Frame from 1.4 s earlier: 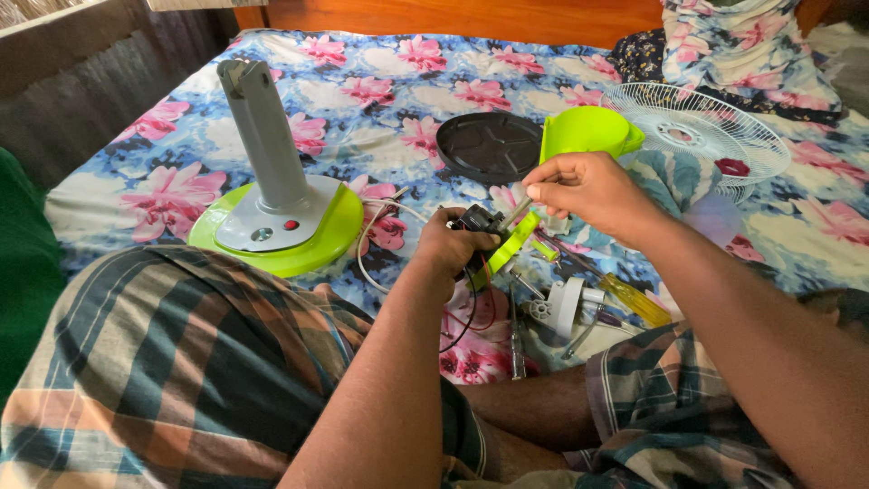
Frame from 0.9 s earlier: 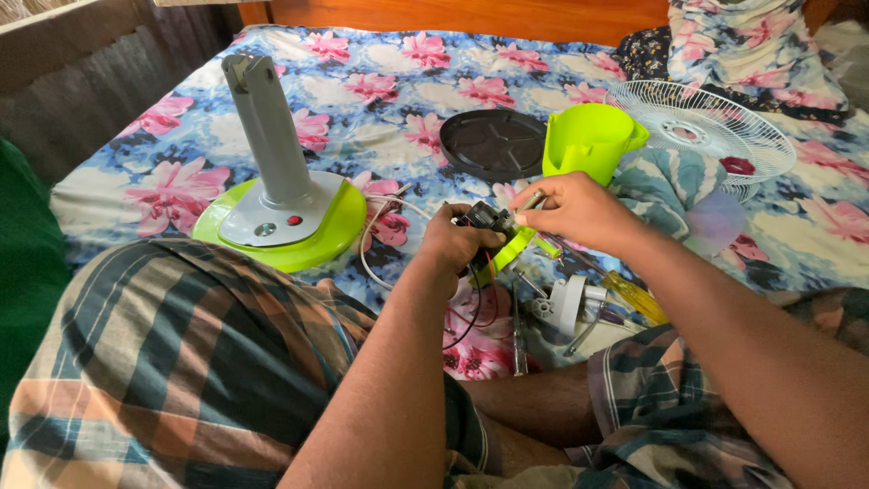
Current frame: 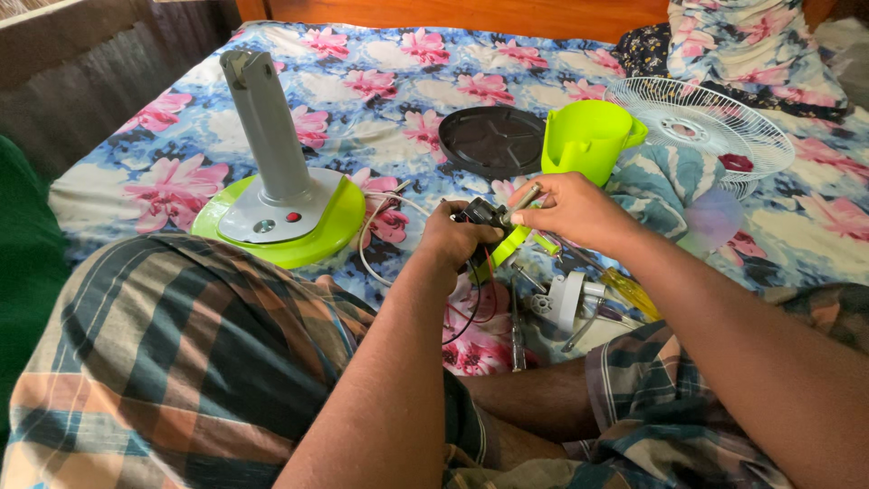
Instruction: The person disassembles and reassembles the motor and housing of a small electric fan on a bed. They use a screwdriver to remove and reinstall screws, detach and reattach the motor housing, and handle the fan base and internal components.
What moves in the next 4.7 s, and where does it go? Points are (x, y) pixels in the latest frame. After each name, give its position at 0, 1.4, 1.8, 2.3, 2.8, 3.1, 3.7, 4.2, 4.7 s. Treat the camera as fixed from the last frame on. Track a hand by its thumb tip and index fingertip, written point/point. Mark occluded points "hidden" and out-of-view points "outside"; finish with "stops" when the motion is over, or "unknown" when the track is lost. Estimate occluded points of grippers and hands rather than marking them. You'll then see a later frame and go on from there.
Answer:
black fan motor with green plate: (489, 231) (487, 199) (483, 210) (426, 169) (444, 166) (488, 186) (493, 198) (494, 200) (483, 189)
left hand: (499, 235)/(474, 210) (476, 178)/(433, 164) (478, 183)/(445, 190) (388, 170)/(407, 172) (425, 155)/(418, 159) (478, 167)/(450, 167) (494, 177)/(466, 178) (489, 178)/(474, 186) (489, 180)/(456, 168)
right hand: (515, 218)/(514, 209) (524, 180)/(522, 168) (529, 159)/(514, 144) (532, 314)/(520, 303) (537, 232)/(533, 235) (589, 103)/(581, 105) (529, 138)/(527, 118) (538, 148)/(532, 131) (521, 183)/(517, 161)

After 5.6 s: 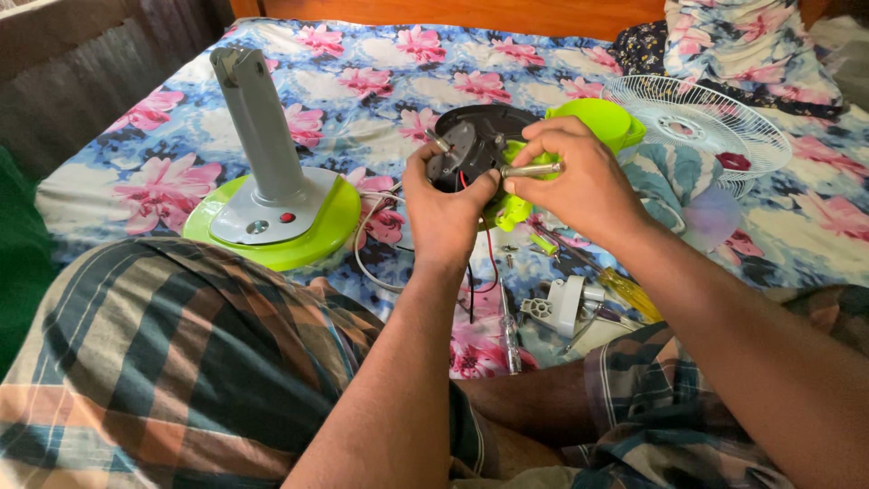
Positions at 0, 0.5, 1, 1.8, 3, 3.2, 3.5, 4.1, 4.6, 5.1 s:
black fan motor with green plate: (478, 163) (476, 160) (476, 160) (493, 168) (484, 174) (485, 203) (487, 203) (443, 182) (438, 182) (456, 191)
white plastic fan neck bracket: (559, 304) (559, 304) (559, 304) (559, 304) (559, 304) (559, 304) (559, 304) (550, 298) (573, 204) (588, 163)
left hand: (492, 172)/(439, 146) (490, 171)/(439, 142) (490, 173)/(439, 144) (473, 149)/(459, 121) (490, 155)/(439, 132) (495, 187)/(430, 161) (482, 184)/(414, 171) (424, 168)/(397, 185) (411, 163)/(406, 174) (427, 166)/(425, 177)
right hand: (510, 187)/(523, 165) (509, 185)/(520, 156) (508, 185)/(517, 163) (519, 192)/(523, 182) (512, 191)/(519, 184) (506, 203)/(517, 187) (524, 193)/(523, 169) (558, 328)/(547, 274) (588, 173)/(557, 196) (609, 151)/(566, 159)

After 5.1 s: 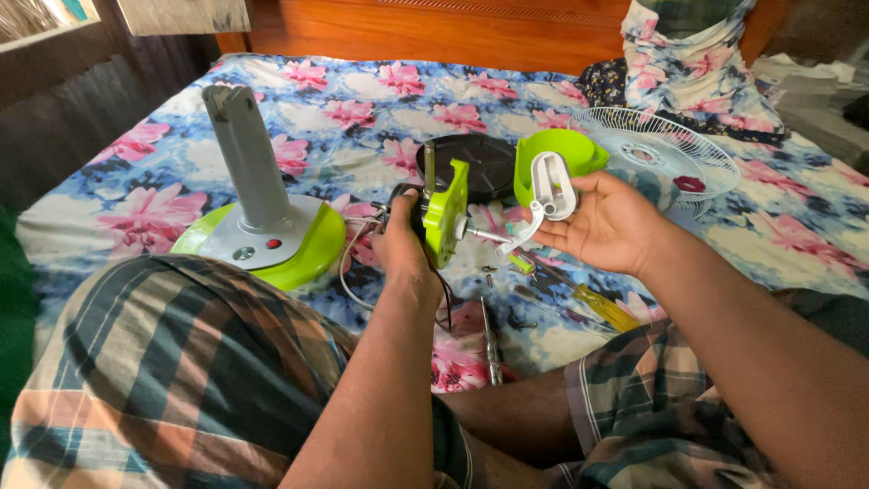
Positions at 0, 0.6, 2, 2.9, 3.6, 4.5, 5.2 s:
black fan motor with green plate: (437, 215) (456, 216) (455, 227) (454, 236) (460, 247) stops
white plastic fan neck bracket: (551, 187) (571, 168) (559, 193) (565, 153) (534, 175) (500, 220) (512, 219)
left hand: (409, 192)/(408, 202) (438, 201)/(394, 210) (444, 204)/(386, 203) (450, 217)/(389, 211) (458, 227)/(393, 218) (464, 241)/(397, 224) (449, 224)/(400, 214)
right hand: (573, 176)/(536, 183) (604, 139)/(558, 159) (570, 178)/(566, 178) (563, 192)/(581, 116) (531, 220)/(551, 133) (512, 247)/(514, 189) (521, 244)/(525, 192)

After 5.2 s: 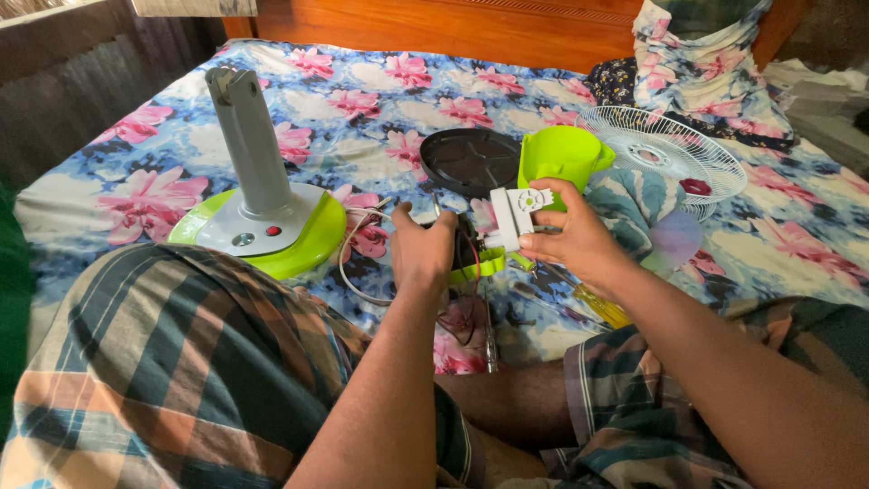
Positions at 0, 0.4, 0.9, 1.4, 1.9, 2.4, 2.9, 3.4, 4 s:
black fan motor with green plate: (462, 249) (457, 231) (452, 232) (453, 220) (448, 218) (445, 229) (466, 250) (467, 252) (465, 239)
white plastic fan neck bracket: (516, 215) (527, 206) (513, 213) (513, 212) (500, 207) (469, 189) (475, 197) (475, 199) (439, 160)
left hand: (452, 217)/(403, 206) (439, 203)/(399, 181) (449, 202)/(396, 189) (492, 219)/(401, 177) (499, 225)/(400, 174) (471, 209)/(367, 184) (473, 203)/(405, 216) (470, 206)/(408, 216) (417, 171)/(492, 190)
right hand: (524, 241)/(531, 188) (528, 237)/(543, 180) (512, 242)/(527, 197) (510, 241)/(526, 202) (499, 243)/(506, 210) (515, 238)/(506, 219) (507, 222)/(504, 212) (506, 229)/(503, 221) (479, 203)/(464, 181)

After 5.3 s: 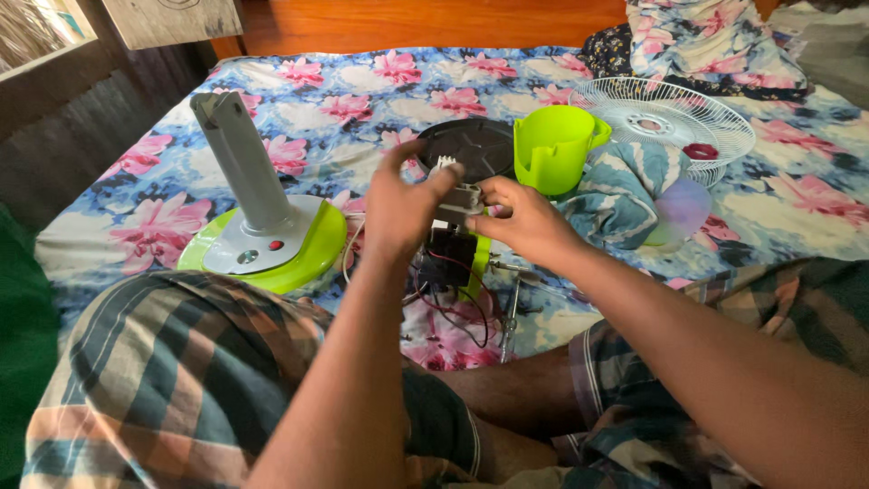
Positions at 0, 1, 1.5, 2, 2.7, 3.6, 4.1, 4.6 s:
black fan motor with green plate: (455, 255) (454, 254) (445, 241) (439, 244) (441, 246) (445, 244) stops
white plastic fan neck bracket: (455, 194) (446, 184) (432, 178) (426, 178) (423, 184) (432, 183) stops
left hand: (450, 175)/(409, 152) (462, 178)/(451, 173) (440, 177)/(437, 166) (435, 182)/(433, 169) (437, 191)/(421, 173) (451, 194)/(428, 164) stops
right hand: (469, 224)/(472, 202) (479, 215)/(474, 190) (486, 206)/(480, 195) (448, 310)/(445, 300) (450, 309)/(454, 300) (462, 198)/(460, 191) stops

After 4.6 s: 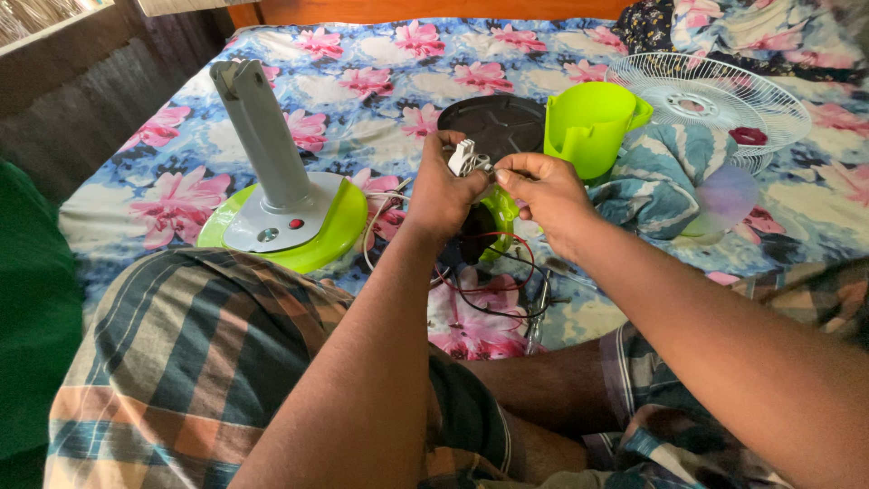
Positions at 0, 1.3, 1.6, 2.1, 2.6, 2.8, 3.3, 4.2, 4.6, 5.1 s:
white plastic fan neck bracket: (467, 163) (472, 162) (472, 162) (472, 163) (468, 162) (464, 162) (458, 164) (449, 161) stops
slim clear-handled screwdriver: (538, 318) (538, 318) (538, 318) (538, 318) (538, 318) (538, 318) (531, 341) (533, 192) stops
left hand: (484, 176)/(461, 140) (491, 175)/(459, 138) (490, 176)/(459, 138) (491, 175)/(460, 138) (483, 175)/(454, 137) (481, 174)/(449, 140) (476, 175)/(444, 145) (468, 172)/(436, 143) stops
right hand: (500, 177)/(496, 175) (499, 173)/(498, 173) (499, 167)/(501, 175) (501, 173)/(501, 174) (516, 172)/(514, 189) (552, 284)/(568, 297) (541, 300)/(546, 304) (556, 198)/(551, 198) (551, 204)/(551, 187) (549, 201)/(548, 198)

